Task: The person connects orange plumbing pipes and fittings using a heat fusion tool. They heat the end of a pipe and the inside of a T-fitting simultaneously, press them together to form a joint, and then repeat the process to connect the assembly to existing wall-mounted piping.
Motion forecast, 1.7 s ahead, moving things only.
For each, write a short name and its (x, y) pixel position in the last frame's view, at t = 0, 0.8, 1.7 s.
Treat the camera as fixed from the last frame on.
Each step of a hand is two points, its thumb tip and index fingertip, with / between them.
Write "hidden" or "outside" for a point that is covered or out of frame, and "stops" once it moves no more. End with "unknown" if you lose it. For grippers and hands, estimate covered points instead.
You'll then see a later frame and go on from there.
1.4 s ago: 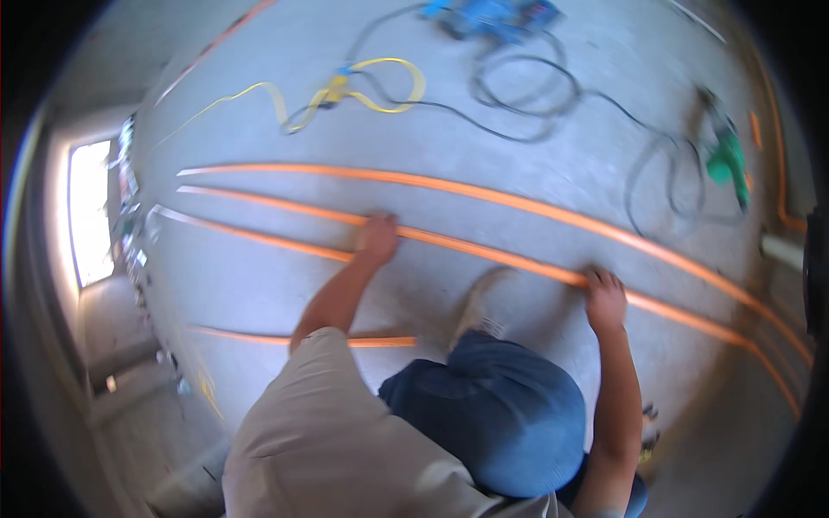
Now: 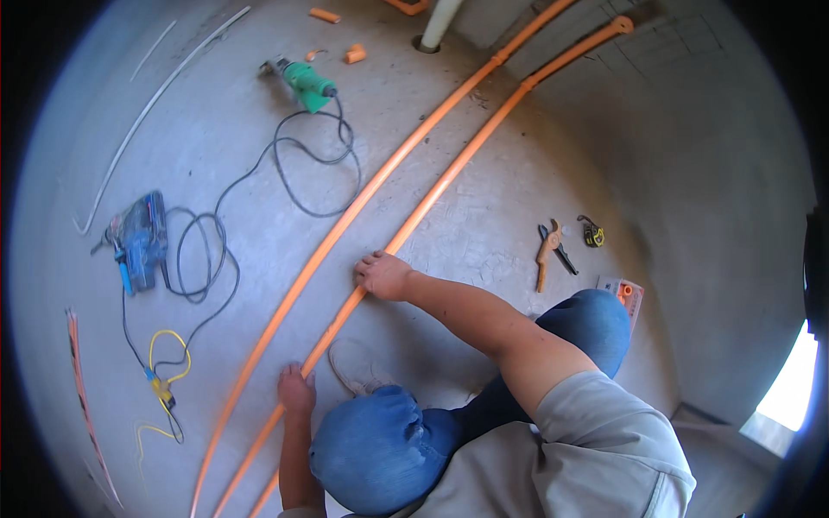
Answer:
long orange pipe with elbow fittings: (347, 310) (356, 298) (294, 437)
left hand: (312, 371)/(299, 365) (341, 309)/(332, 299) outside
right hand: (370, 282)/(369, 280) (351, 277)/(351, 276) (621, 488)/(621, 468)

